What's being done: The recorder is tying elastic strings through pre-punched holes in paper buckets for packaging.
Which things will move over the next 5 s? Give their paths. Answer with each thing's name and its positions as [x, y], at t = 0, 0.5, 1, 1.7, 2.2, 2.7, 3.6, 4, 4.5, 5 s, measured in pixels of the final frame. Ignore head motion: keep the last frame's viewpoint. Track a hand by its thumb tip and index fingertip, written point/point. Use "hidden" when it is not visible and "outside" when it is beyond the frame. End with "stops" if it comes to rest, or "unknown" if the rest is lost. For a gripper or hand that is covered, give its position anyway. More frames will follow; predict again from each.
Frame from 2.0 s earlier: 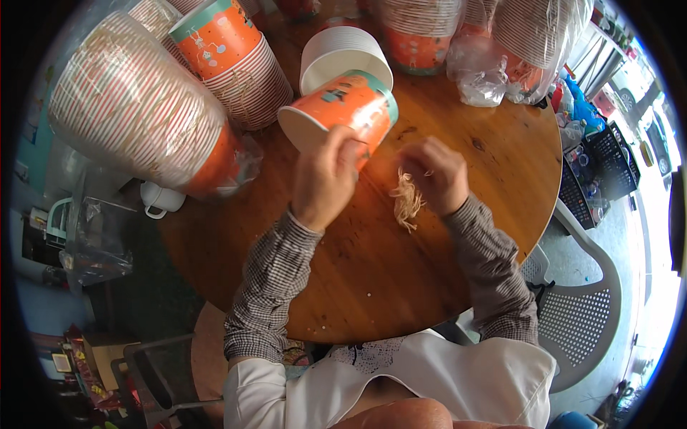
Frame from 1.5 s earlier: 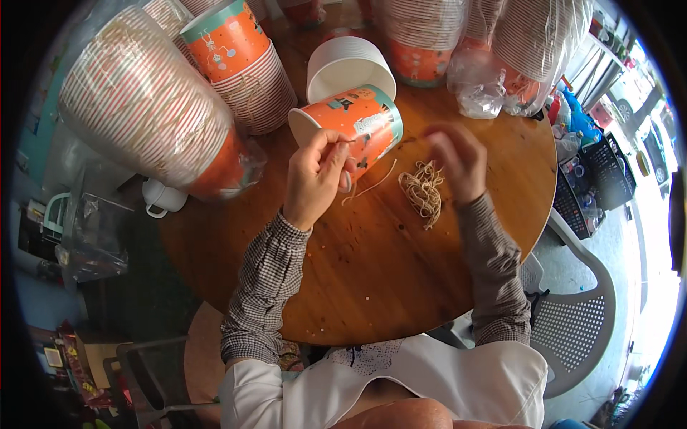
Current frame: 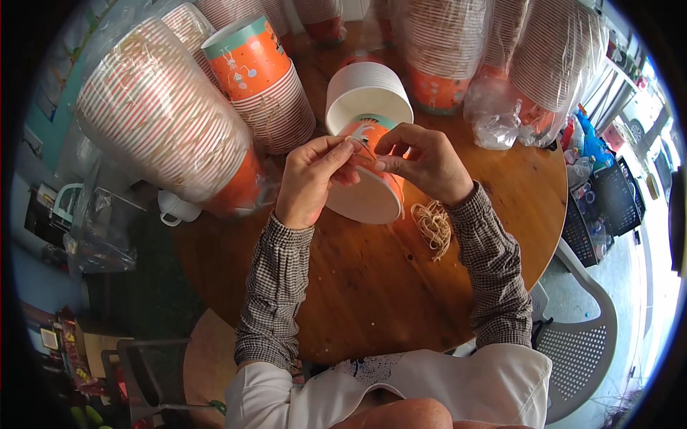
tan elastic string: [370, 161] [374, 154] [369, 158] [372, 167] [364, 156] [362, 156] [358, 157] [360, 154] [363, 146] [372, 148]
left hand: [348, 140]/[360, 145] [366, 157]/[372, 156] [344, 153]/[340, 146] [375, 167]/[374, 159] [359, 156]/[358, 148] [356, 152]/[355, 144] [346, 148]/[359, 150] [351, 150]/[360, 151] [339, 151]/[338, 148] [358, 153]/[356, 141]
right hand: [380, 163]/[381, 151] [387, 143]/[384, 143] [398, 162]/[402, 157] [374, 162]/[376, 162] [367, 163]/[368, 160] [375, 164]/[378, 157] [370, 164]/[367, 154] [372, 161]/[371, 151] [383, 149]/[385, 142] [384, 145]/[383, 145]

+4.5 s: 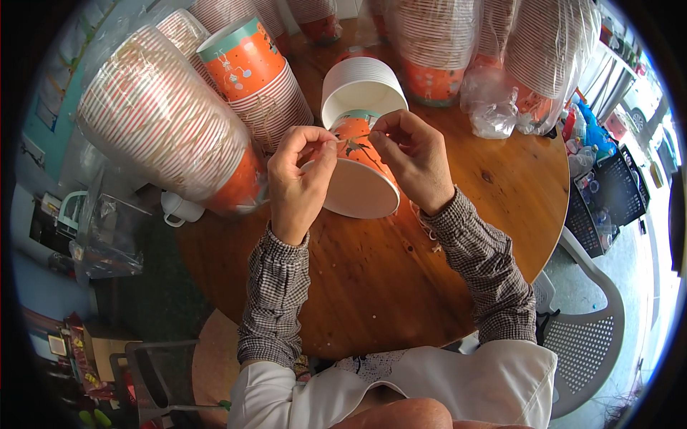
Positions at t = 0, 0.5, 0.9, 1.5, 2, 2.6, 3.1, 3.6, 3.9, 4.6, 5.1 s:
orange paper bucket with teal band: [357, 165] [361, 166] [367, 163] [401, 183] [385, 229] [393, 222] [365, 190] [344, 166] [354, 159] stops
tan elastic string: [355, 137] [364, 138] [389, 133] [433, 147] [383, 152] [375, 141] [389, 172] [385, 178] [389, 168] [344, 162] [342, 162]
left hand: [332, 143]/[330, 140] [350, 144]/[348, 132] [360, 153]/[356, 148] [378, 191]/[389, 180] [350, 170]/[358, 154] [356, 169]/[353, 161] [321, 152]/[318, 137] [387, 216]/[383, 198] [366, 195]/[364, 193] [364, 195]/[357, 200] [371, 199]/[363, 198]
right hand: [375, 139]/[377, 133] [376, 134]/[374, 136] [417, 107]/[419, 103] [509, 83]/[507, 72] [438, 127]/[434, 109] [438, 113]/[421, 91] [427, 136]/[408, 128] [412, 166]/[398, 160] [418, 164]/[410, 154] [388, 207]/[388, 204] [386, 209]/[386, 205]

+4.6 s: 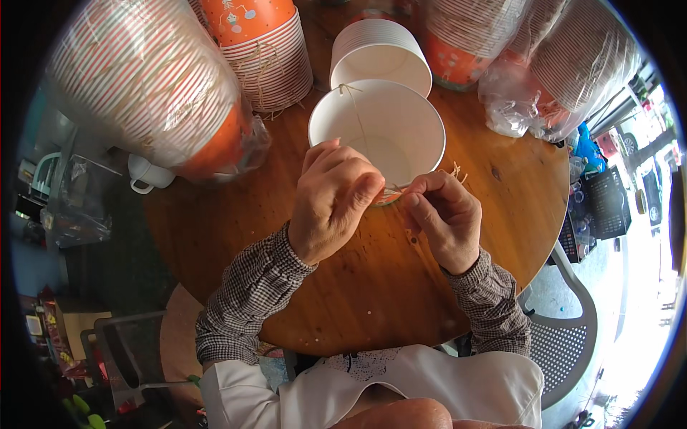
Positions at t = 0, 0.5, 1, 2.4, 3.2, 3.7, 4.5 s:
orange paper bucket with teal band: [378, 136] [376, 137] [376, 137] [351, 132] stops
tan elastic string: [363, 135] [362, 135] [365, 135] [346, 141] [358, 142] [381, 142] [377, 150]
left hand: [386, 180]/[375, 185] [393, 186]/[385, 184] [383, 185]/[391, 181] [380, 180]/[383, 168] [374, 182]/[380, 170] [368, 175]/[376, 167] [370, 175]/[366, 175]
right hand: [410, 197]/[409, 193] [406, 199]/[406, 194] [405, 198]/[408, 191] [374, 226]/[372, 217] [375, 230]/[375, 220] [402, 184]/[404, 179] [400, 184]/[402, 180]

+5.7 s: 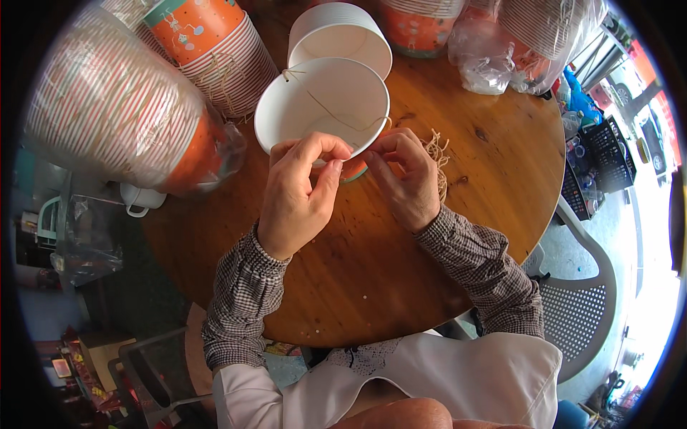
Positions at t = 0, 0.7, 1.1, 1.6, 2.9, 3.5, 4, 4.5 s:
orange paper bucket with teal band: [323, 115] [309, 121] [306, 123] [323, 124] [330, 118] [328, 126] [331, 124] [343, 124]
tan elastic string: [352, 127] [341, 148] [360, 115] [335, 118] [340, 120] [333, 137] [359, 147] [363, 133]
left hand: [344, 157]/[343, 157] [339, 175]/[335, 171] [325, 162]/[319, 160] [325, 150]/[326, 132] [354, 167]/[354, 156] [341, 167]/[341, 159] [362, 171]/[353, 160] [370, 171]/[370, 162]
right hand: [369, 158]/[374, 148] [356, 178]/[359, 166] [385, 143]/[385, 132] [346, 160]/[348, 153] [378, 139]/[372, 110] [389, 141]/[395, 130] [389, 139]/[396, 129] [393, 130]/[399, 122]

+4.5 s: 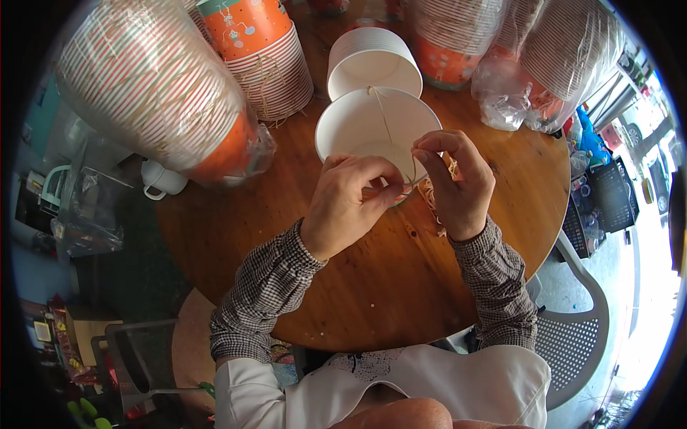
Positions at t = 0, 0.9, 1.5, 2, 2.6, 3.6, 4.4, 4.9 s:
orange paper bucket with teal band: [378, 142] [379, 152] [383, 153] [379, 157] [382, 159] [383, 154] [390, 154] [381, 167]
tan elastic string: [395, 152] [390, 154] [387, 151] [391, 152] [395, 152] [395, 149] [392, 156] [387, 179]
left hand: [396, 187]/[397, 179] [386, 165]/[393, 168] [382, 164]/[387, 167] [379, 166]/[375, 160] [380, 172]/[384, 170] [397, 188]/[394, 180] [396, 218]/[392, 217] [361, 171]/[364, 156]
right hand: [421, 153]/[428, 147] [401, 175]/[400, 166] [397, 173]/[390, 157] [398, 180]/[400, 172] [402, 175]/[401, 165] [402, 172]/[403, 168] [450, 131]/[446, 125] [403, 178]/[403, 169]

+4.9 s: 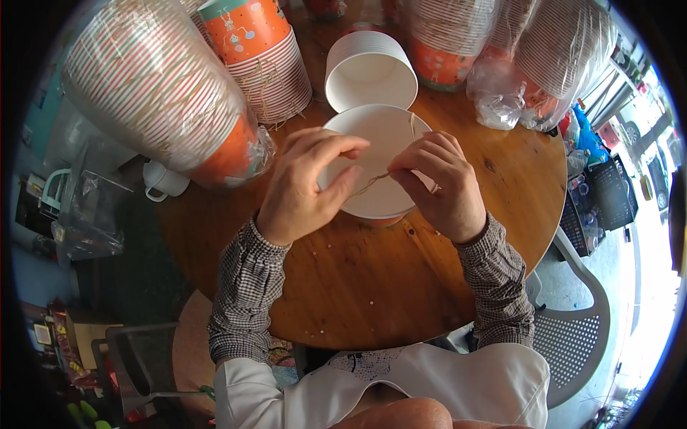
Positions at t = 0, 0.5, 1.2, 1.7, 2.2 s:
orange paper bucket with teal band: [377, 164] [376, 165] [374, 146] [378, 154] [371, 145]
tan elastic string: [383, 176] [387, 173] [403, 131] [406, 141] [398, 147]
left hand: [358, 169]/[360, 154] [370, 174]/[365, 172] [359, 185]/[358, 181] [370, 193]/[366, 188] [368, 195]/[367, 187]
right hand: [399, 175]/[398, 166] [404, 177]/[405, 167] [409, 160]/[403, 144] [391, 195]/[390, 189] [397, 175]/[402, 168]

